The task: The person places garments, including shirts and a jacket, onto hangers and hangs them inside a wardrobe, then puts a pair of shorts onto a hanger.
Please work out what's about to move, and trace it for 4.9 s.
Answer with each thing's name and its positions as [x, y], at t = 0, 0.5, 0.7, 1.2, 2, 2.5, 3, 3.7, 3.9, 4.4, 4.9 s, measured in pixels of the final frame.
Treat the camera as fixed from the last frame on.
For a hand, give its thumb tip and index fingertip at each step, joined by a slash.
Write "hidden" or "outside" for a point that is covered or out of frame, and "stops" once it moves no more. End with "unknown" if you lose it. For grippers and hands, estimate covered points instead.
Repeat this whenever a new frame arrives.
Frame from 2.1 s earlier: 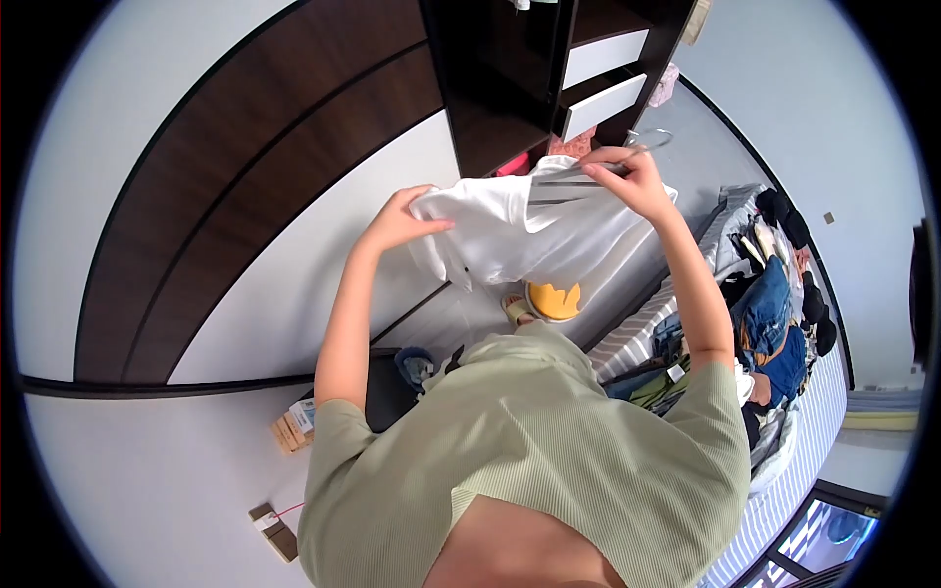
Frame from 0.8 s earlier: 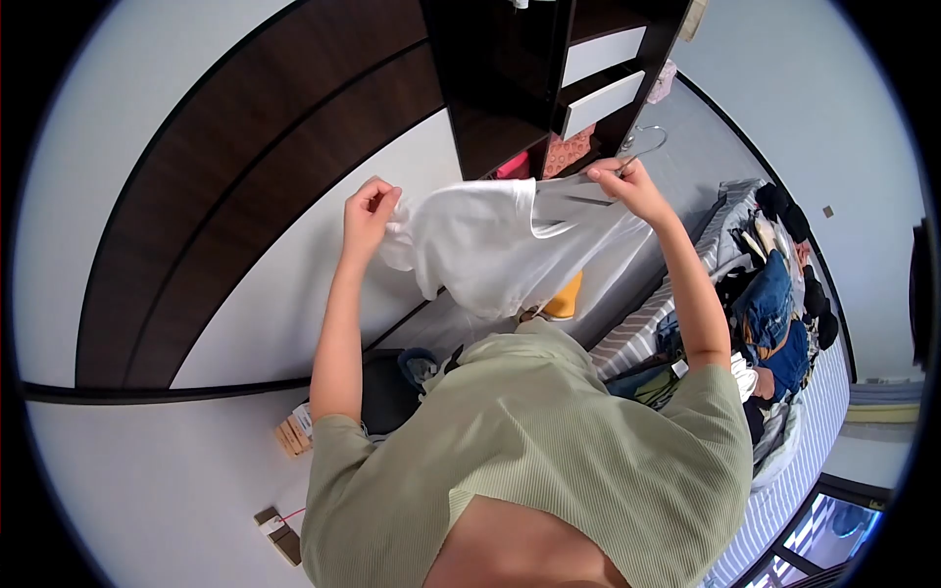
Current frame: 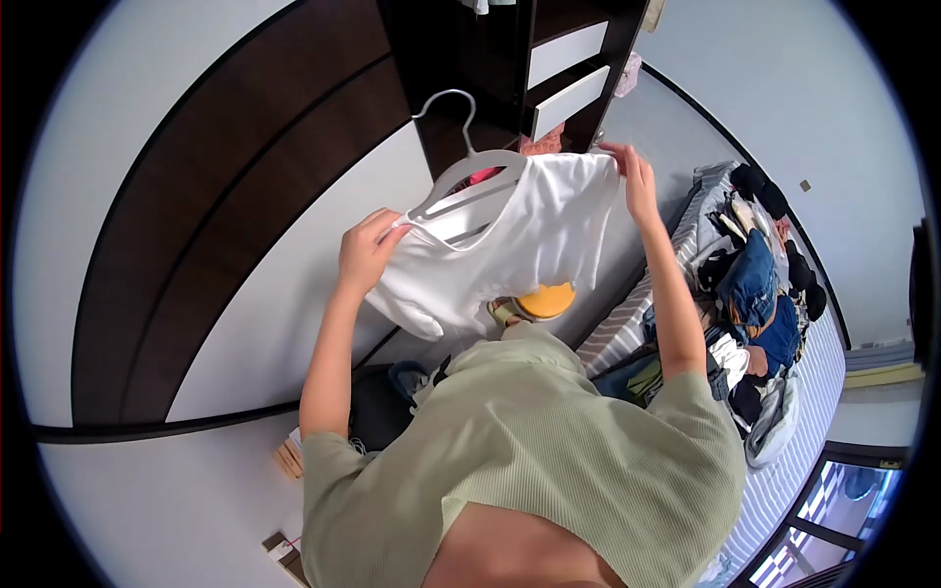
white long-sleeved shirt: [507, 262] [495, 254] [512, 237] [552, 177] [560, 78] [516, 38] outside outside outside outside outside
gray clothes hanger: [482, 176] [467, 186] [480, 153] [574, 85] outside outside outside hidden hidden hidden hidden
left hand: [409, 226]/[400, 223] [394, 234]/[391, 232] [412, 204]/[408, 201] [507, 100]/[501, 96] outside outside outside outside unknown
right hand: [624, 148]/[603, 150] [686, 169]/[666, 179] [673, 163]/[663, 169] [656, 115]/[663, 124] [638, 28]/[620, 31] outside outside outside unknown

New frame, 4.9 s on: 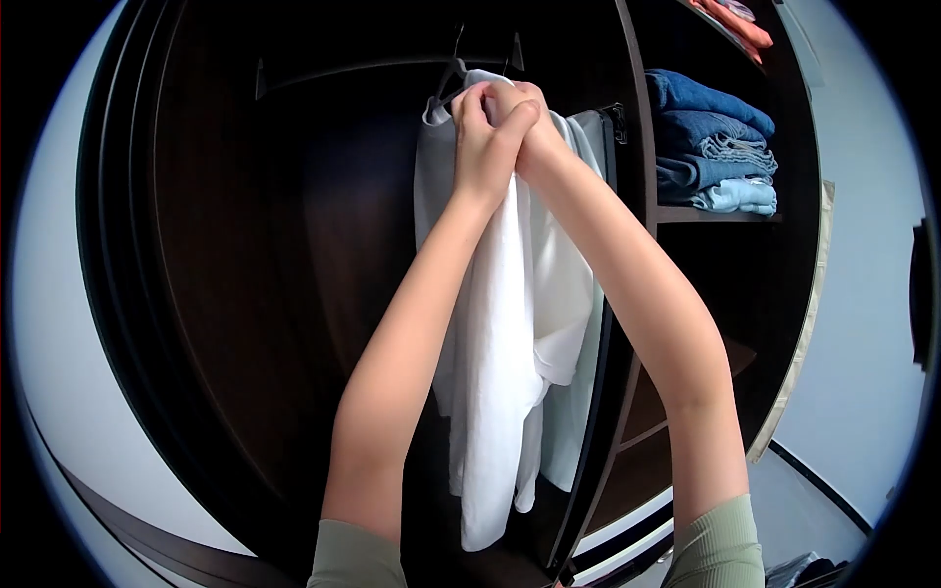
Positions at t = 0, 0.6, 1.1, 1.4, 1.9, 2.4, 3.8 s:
white long-sleeved shirt: [494, 316] [517, 321] [526, 340] [530, 369] stops
gray clothes hanger: [450, 82] [483, 105] [486, 115] [486, 115] hidden hidden hidden
left hand: [530, 106]/[488, 84] [517, 106]/[532, 108] [527, 168]/[524, 134] [509, 274]/[520, 274] [502, 429]/[512, 426] [442, 556]/[451, 562] unknown
right hand: [486, 88]/[473, 100] [509, 100]/[507, 110] [539, 156]/[552, 112] [562, 263]/[565, 212] [558, 432]/[551, 394] [472, 547]/[457, 521] unknown

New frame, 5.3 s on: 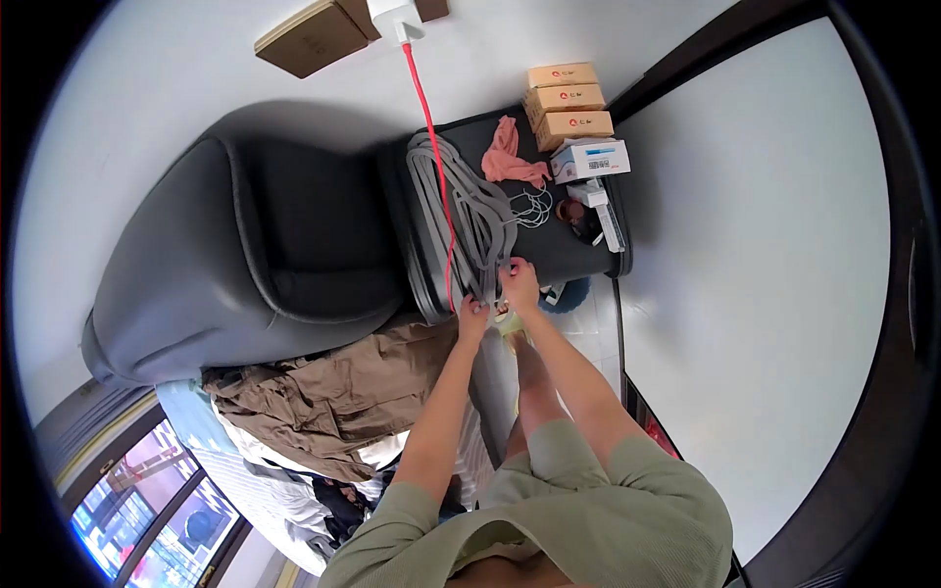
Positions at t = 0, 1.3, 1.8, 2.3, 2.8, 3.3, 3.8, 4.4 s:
gray clothes hanger: [478, 223] [480, 238] [517, 252] [568, 259] [357, 374] [353, 463] [337, 482] [305, 420]
left hand: [487, 304]/[470, 293] [485, 314]/[467, 298] [482, 309]/[477, 297] [495, 341]/[514, 340] [310, 420]/[323, 385] [321, 510]/[293, 512] [337, 513]/[328, 511] [314, 478]/[302, 473]
right hand: [501, 267]/[513, 260] [506, 263]/[493, 263] [535, 311]/[521, 305] [629, 323]/[605, 306] [412, 382]/[402, 386] [330, 466]/[341, 462] [316, 493]/[311, 491] [274, 421]/[255, 411]

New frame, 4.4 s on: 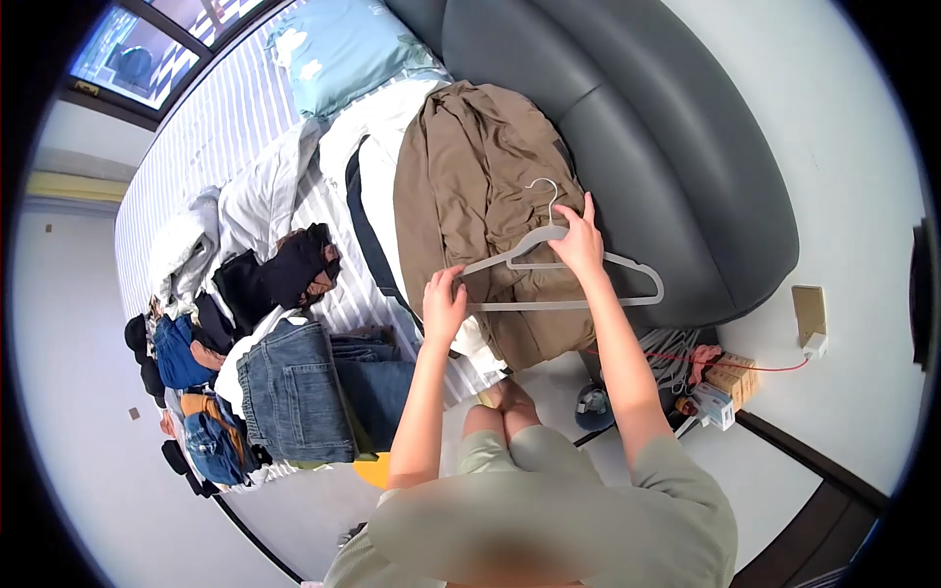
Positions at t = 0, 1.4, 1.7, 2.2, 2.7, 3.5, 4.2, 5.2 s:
gray clothes hanger: [551, 272] [518, 281] [518, 283] [450, 351] [488, 439] outside outside outside
brown jacket: [478, 198] [468, 212] [462, 237] [428, 262] [513, 261] [627, 390] [659, 537] [686, 551]
left hand: [462, 287]/[461, 268] [446, 274]/[442, 256] [459, 359]/[462, 321] [264, 317]/[251, 266] outside/[610, 510] [553, 430]/[565, 388] outside outside
right hand: [551, 235]/[558, 208] [503, 275]/[492, 241] [509, 267]/[469, 214] [456, 254]/[458, 220] [514, 345]/[537, 288] [737, 558]/[745, 532] outside outside

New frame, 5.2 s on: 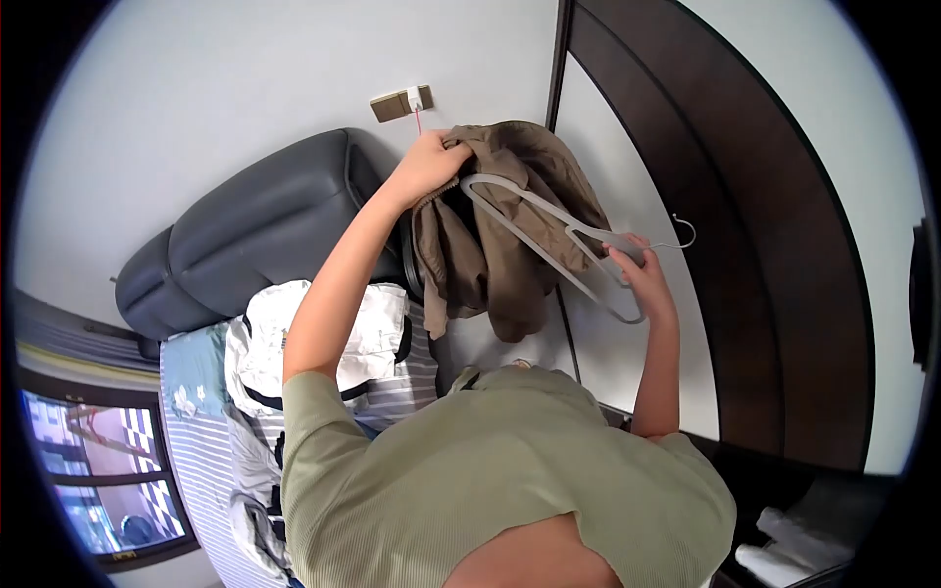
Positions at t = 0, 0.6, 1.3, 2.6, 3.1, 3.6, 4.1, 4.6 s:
gray clothes hanger: [566, 245] [527, 313] [518, 344] [477, 357] [455, 309] [440, 303] [422, 273] [426, 246]
brown jacket: [500, 228] [465, 275] [463, 314] [460, 300] [424, 291] [421, 289] [411, 282] [418, 281]
left hand: [467, 147]/[475, 146] [510, 251]/[517, 234] [488, 279]/[495, 255] [419, 291]/[432, 269] [388, 249]/[389, 232] [375, 253]/[384, 234] [353, 230]/[359, 215] [361, 223]/[351, 217]
right hand: [613, 249]/[614, 240] [541, 265]/[532, 283] [553, 301]/[548, 295] [545, 320]/[550, 313] [489, 332]/[504, 315] [486, 329]/[502, 311] [538, 315]/[541, 303] [572, 301]/[571, 289]

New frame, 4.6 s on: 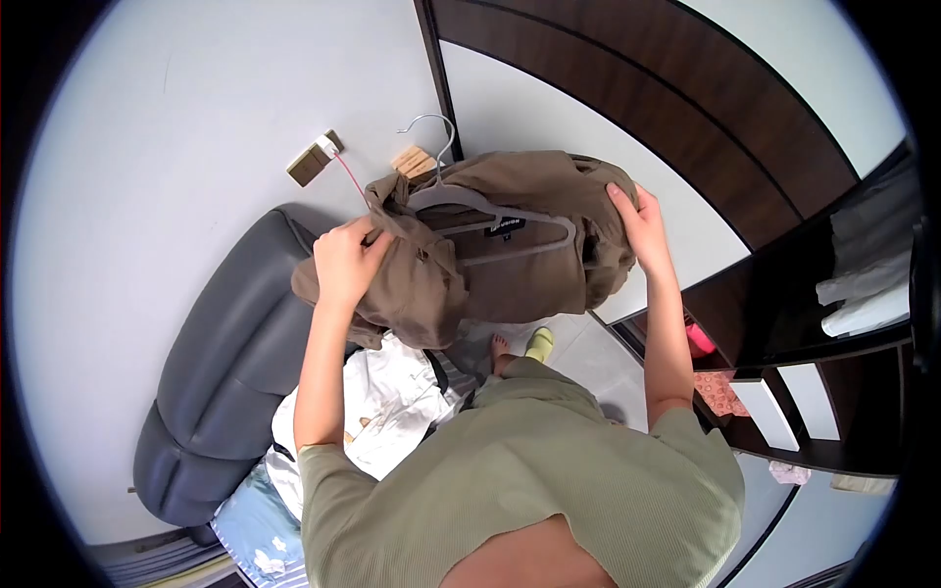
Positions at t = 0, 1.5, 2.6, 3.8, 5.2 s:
gray clothes hanger: [463, 220] [495, 223] [529, 233] [534, 227] [506, 194]
brown jacket: [478, 250] [495, 265] [524, 264] [534, 272] [509, 260]
left hand: [388, 235]/[374, 235] [427, 260]/[419, 241] [462, 258]/[467, 233] [448, 260]/[452, 224] [424, 248]/[421, 211]
right hand: [611, 188]/[599, 185] [560, 230]/[571, 203] [601, 229]/[607, 206] [620, 232]/[627, 186] [589, 184]/[587, 159]

